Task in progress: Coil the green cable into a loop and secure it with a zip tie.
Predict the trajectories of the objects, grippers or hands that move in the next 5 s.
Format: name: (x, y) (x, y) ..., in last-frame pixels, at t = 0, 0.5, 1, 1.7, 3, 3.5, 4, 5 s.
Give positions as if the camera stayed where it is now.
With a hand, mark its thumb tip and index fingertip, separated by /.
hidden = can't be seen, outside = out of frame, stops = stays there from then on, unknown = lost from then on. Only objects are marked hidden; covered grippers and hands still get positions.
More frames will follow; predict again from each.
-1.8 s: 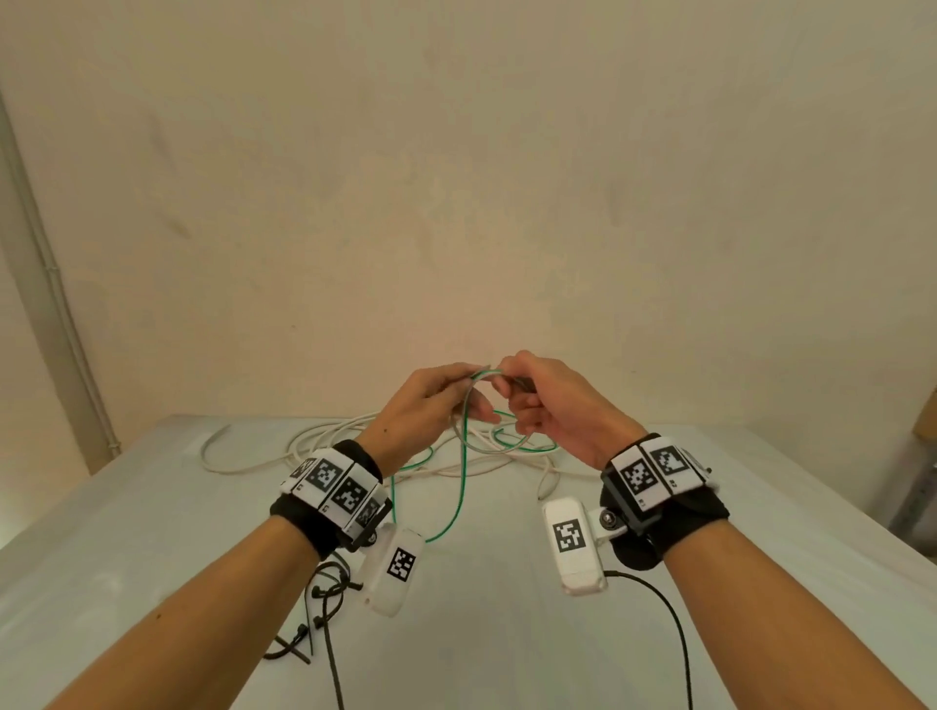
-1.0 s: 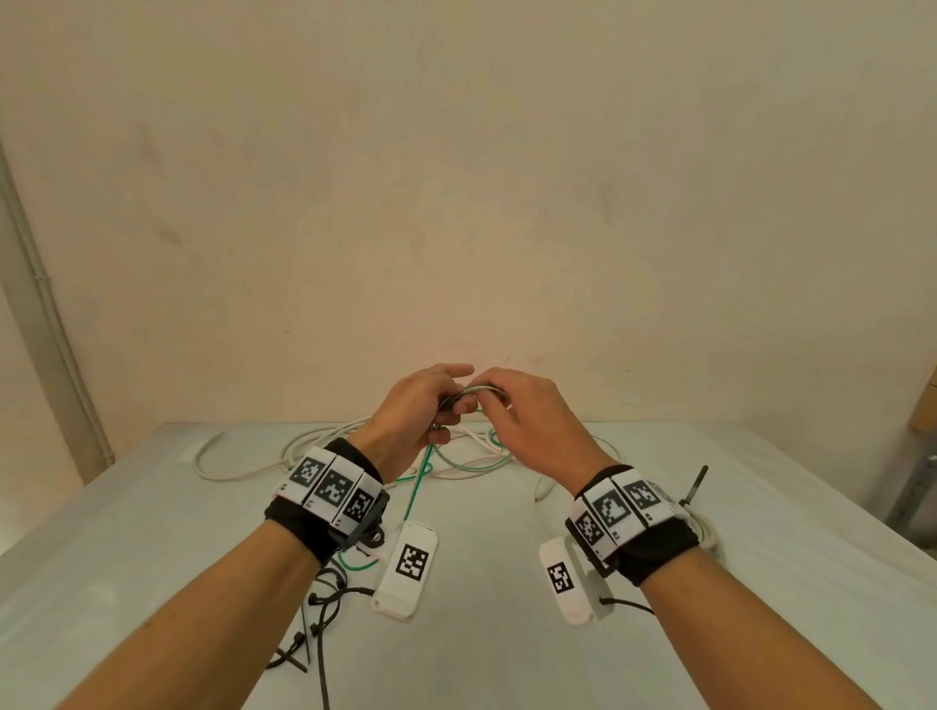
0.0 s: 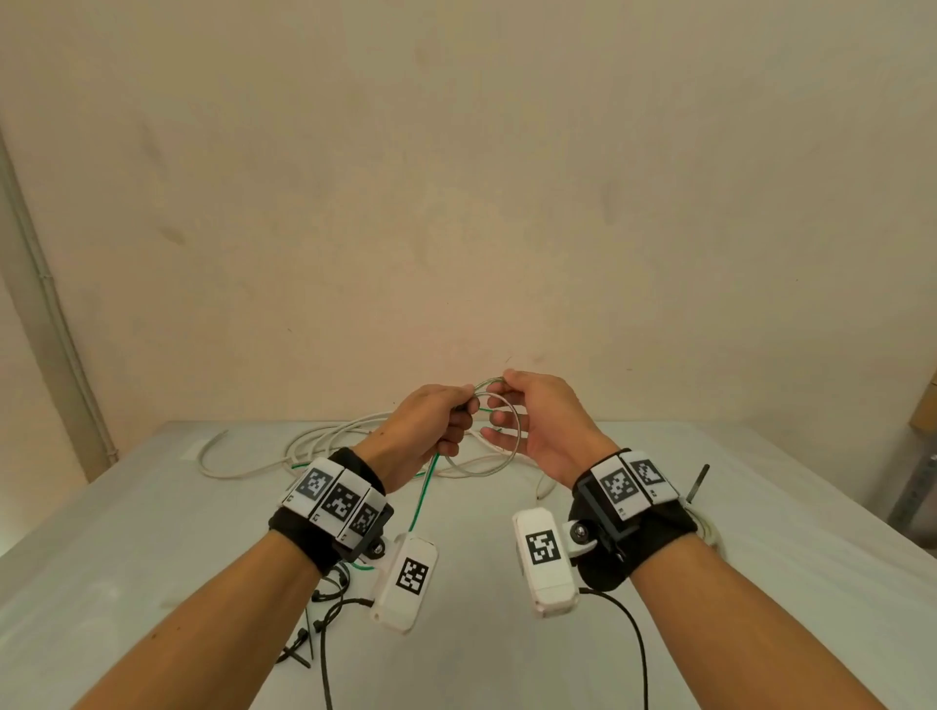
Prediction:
green cable: (438, 454) (429, 441) (444, 424) (414, 387) (429, 419) (447, 429) (446, 422) (440, 433)
left hand: (471, 386)/(472, 412) (455, 367)/(456, 391) (467, 358)/(464, 370) (406, 308)/(390, 309) (423, 363)/(423, 382) (426, 380)/(416, 391) (437, 397)/(436, 409) (429, 393)/(424, 398)
right hand: (504, 374)/(489, 390) (484, 383)/(478, 414) (486, 374)/(479, 399) (454, 406)/(465, 437) (491, 373)/(471, 386) (486, 375)/(497, 346) (466, 400)/(430, 383) (454, 397)/(440, 410)

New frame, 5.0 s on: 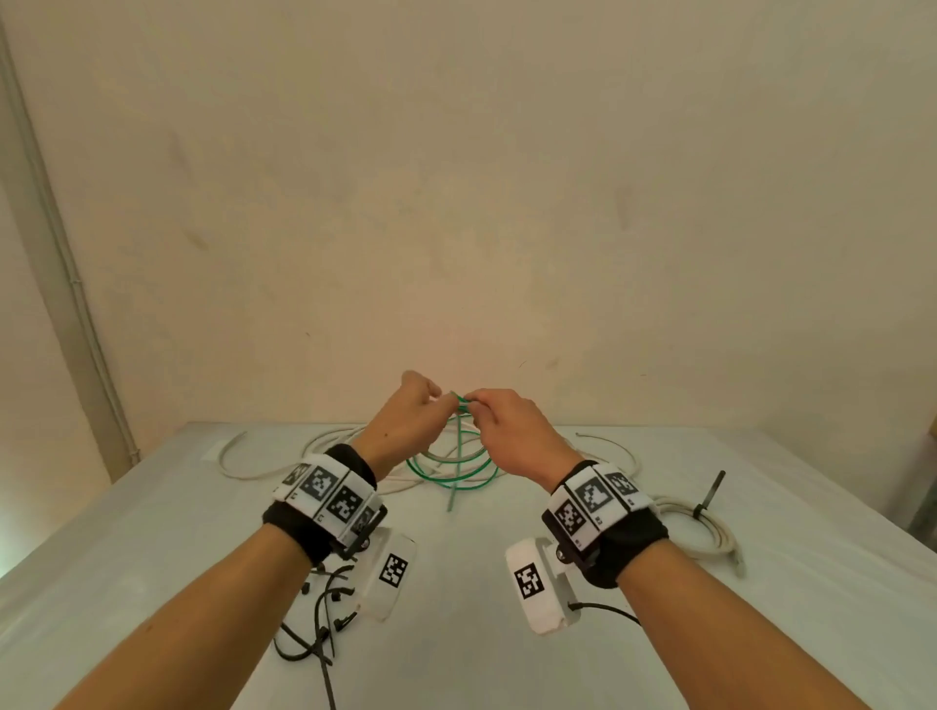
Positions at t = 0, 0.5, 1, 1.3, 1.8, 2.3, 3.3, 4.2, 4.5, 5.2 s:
green cable: (458, 436) (469, 412) (464, 425) (469, 416) (473, 414) (473, 420) (472, 427) (481, 423) (475, 419) (451, 376)
left hand: (448, 396)/(443, 401) (453, 405)/(439, 399) (478, 397)/(471, 400) (461, 374)/(445, 404) (462, 359)/(452, 392) (465, 360)/(449, 388) (483, 370)/(468, 403) (479, 382)/(484, 406) (475, 378)/(475, 400) (418, 340)/(422, 358)
right hand: (473, 401)/(458, 413) (488, 395)/(470, 411) (499, 380)/(495, 402) (497, 384)/(501, 400) (501, 370)/(476, 398) (511, 393)/(495, 393) (498, 388)/(501, 395) (508, 360)/(501, 380) (501, 364)/(499, 382) (465, 400)/(461, 472)

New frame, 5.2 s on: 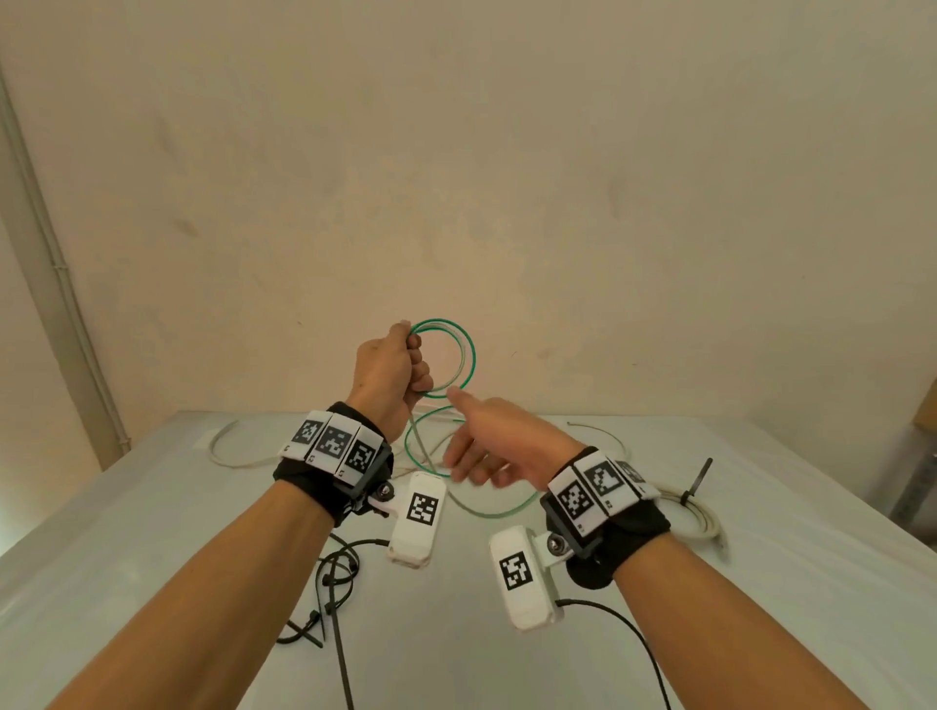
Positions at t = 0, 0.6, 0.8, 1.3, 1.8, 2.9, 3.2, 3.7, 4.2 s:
green cable: (441, 363) (445, 364) (437, 365) (442, 392) (462, 401) (455, 409) (464, 419) (492, 448) (484, 436)
left hand: (408, 327)/(411, 345) (405, 331)/(419, 350) (393, 338)/(405, 350) (431, 347)/(427, 372) (470, 377)/(474, 398) (456, 400)/(430, 397) (414, 324)/(454, 384) (401, 343)/(403, 388) (483, 371)/(458, 405)
right hand: (455, 388)/(450, 458) (491, 388)/(477, 399) (491, 394)/(477, 396) (509, 383)/(499, 392) (460, 396)/(471, 388) (465, 438)/(453, 419) (483, 436)/(483, 422) (502, 429)/(495, 434) (489, 410)/(481, 414)

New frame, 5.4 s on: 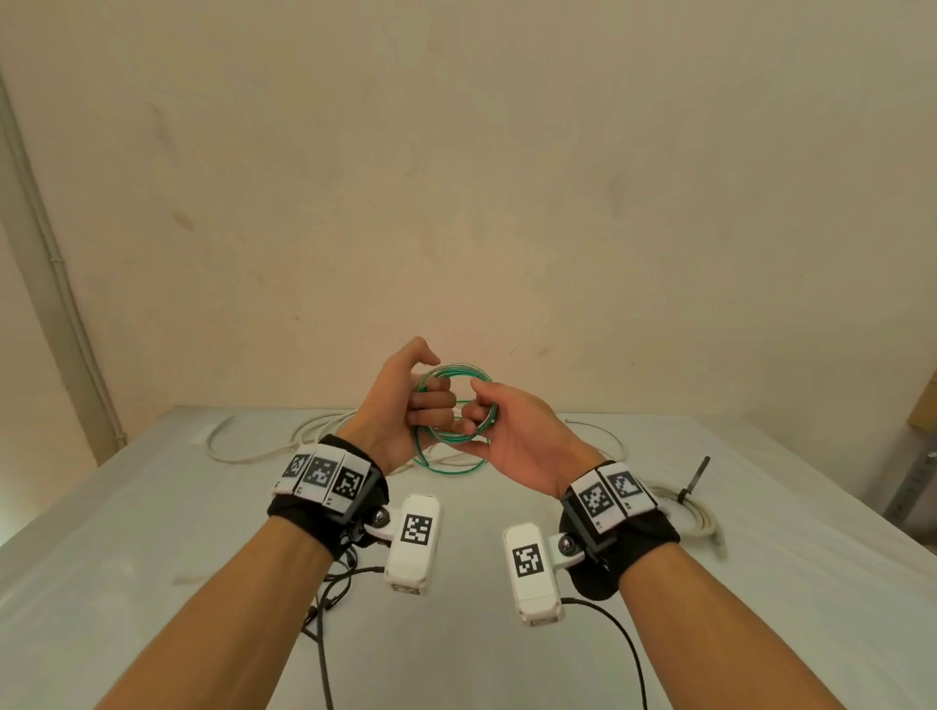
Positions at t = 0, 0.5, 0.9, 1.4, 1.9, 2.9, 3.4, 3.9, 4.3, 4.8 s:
green cable: (457, 403) (441, 397) (432, 397) (445, 409) (443, 419) (381, 426) (289, 476) (298, 470) (314, 470) (333, 472)
black zip tie: hidden hidden hidden hidden hidden hidden (336, 540) (340, 524) (343, 506) (367, 533)
left hand: (445, 365)/(423, 387) (438, 340)/(416, 374) (406, 335)/(417, 374) (428, 374)/(443, 387) (432, 382)/(447, 394) (376, 376)/(360, 405) (291, 432)/(265, 445) (298, 428)/(274, 443) (311, 428)/(291, 443) (330, 429)/(313, 444)
right hand: (469, 384)/(481, 398) (452, 380)/(446, 395) (435, 398)/(442, 403) (463, 375)/(468, 404) (457, 366)/(446, 392) (405, 374)/(393, 415) (359, 517)/(366, 529) (352, 537)/(371, 525) (365, 514)/(368, 508) (411, 530)/(395, 523)

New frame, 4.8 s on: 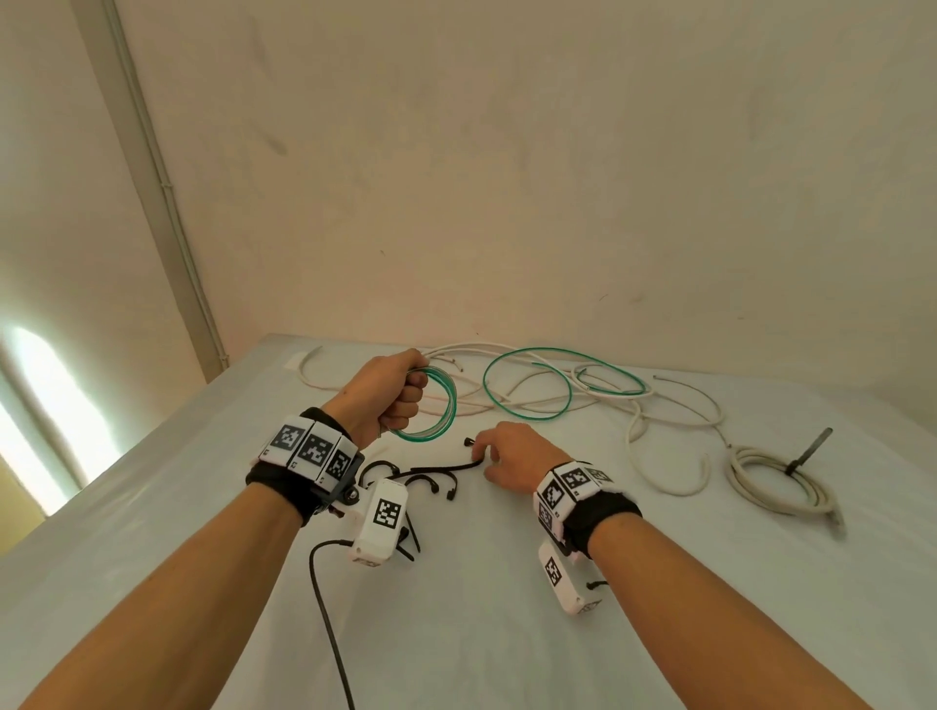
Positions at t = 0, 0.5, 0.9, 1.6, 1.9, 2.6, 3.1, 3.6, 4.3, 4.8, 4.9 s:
green cable: (426, 404) (465, 391) (513, 375) (553, 385) (568, 380) (590, 381) (590, 374) (585, 383) (613, 392) (650, 402) (655, 404)
black zip tie: (451, 467) (493, 347) (508, 330) (547, 322) (561, 324) (553, 354) (559, 350) (561, 363) (559, 375) (612, 318) (613, 320)
left hand: (423, 362)/(409, 375) (441, 357)/(443, 370) (477, 330)/(485, 365) (514, 340)/(517, 365) (523, 331)/(537, 356) (534, 331)/(550, 340) (546, 338)/(558, 323) (547, 352)/(562, 345) (569, 348)/(573, 374) (591, 356)/(607, 377) (590, 354)/(604, 375)
right hand: (494, 469)/(477, 461) (494, 358)/(488, 364) (496, 362)/(492, 365) (524, 354)/(525, 358) (569, 305)/(545, 326) (551, 341)/(556, 354) (559, 333)/(555, 348) (560, 344)/(556, 349) (568, 338)/(563, 342) (619, 271)/(615, 282) (621, 275)/(617, 286)

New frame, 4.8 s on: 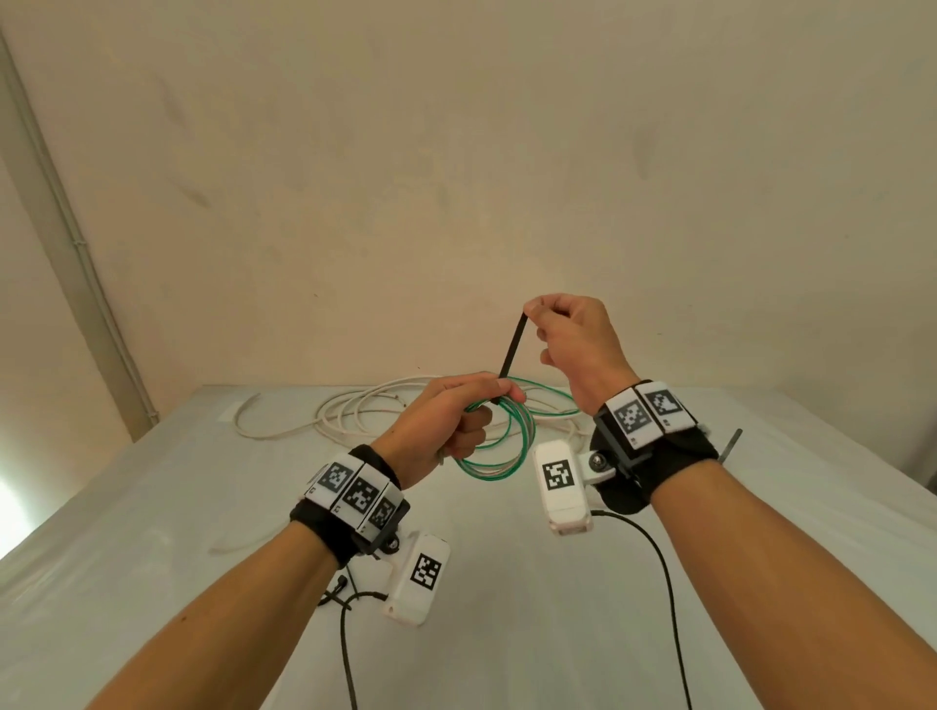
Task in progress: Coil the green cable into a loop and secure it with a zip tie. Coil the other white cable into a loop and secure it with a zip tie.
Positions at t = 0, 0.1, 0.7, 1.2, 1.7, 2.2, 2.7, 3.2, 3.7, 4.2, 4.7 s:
green cable: (492, 438) (499, 440) (513, 413) (516, 430) (601, 448) (724, 453) (706, 471) (740, 469) (740, 469) (740, 469) hidden
black zip tie: (511, 351) (514, 352) (491, 340) (472, 359) (570, 388) (747, 413) (725, 436) (722, 425) (722, 425) (722, 425) hidden
white cable: (579, 450) (579, 450) (579, 450) (579, 450) (579, 450) (579, 450) (579, 450) (558, 433) (526, 404) (540, 357) (523, 342)
left hand: (505, 386)/(521, 404) (504, 384)/(518, 402) (477, 362)/(493, 369) (490, 386)/(501, 380) (534, 425)/(538, 437) (566, 454)/(566, 465) (548, 452)/(555, 467) (511, 443)/(521, 447) (531, 362)/(543, 386) (501, 390)/(514, 399) (460, 376)/(472, 395)
right hand: (527, 304)/(523, 315) (529, 308)/(526, 318) (488, 377)/(496, 395) (510, 399)/(515, 391) (575, 439)/(572, 443) (711, 472)/(724, 480) (723, 475)/(740, 470) (555, 449)/(556, 452) (515, 428)/(518, 423) (554, 321)/(548, 325) (577, 283)/(570, 290)

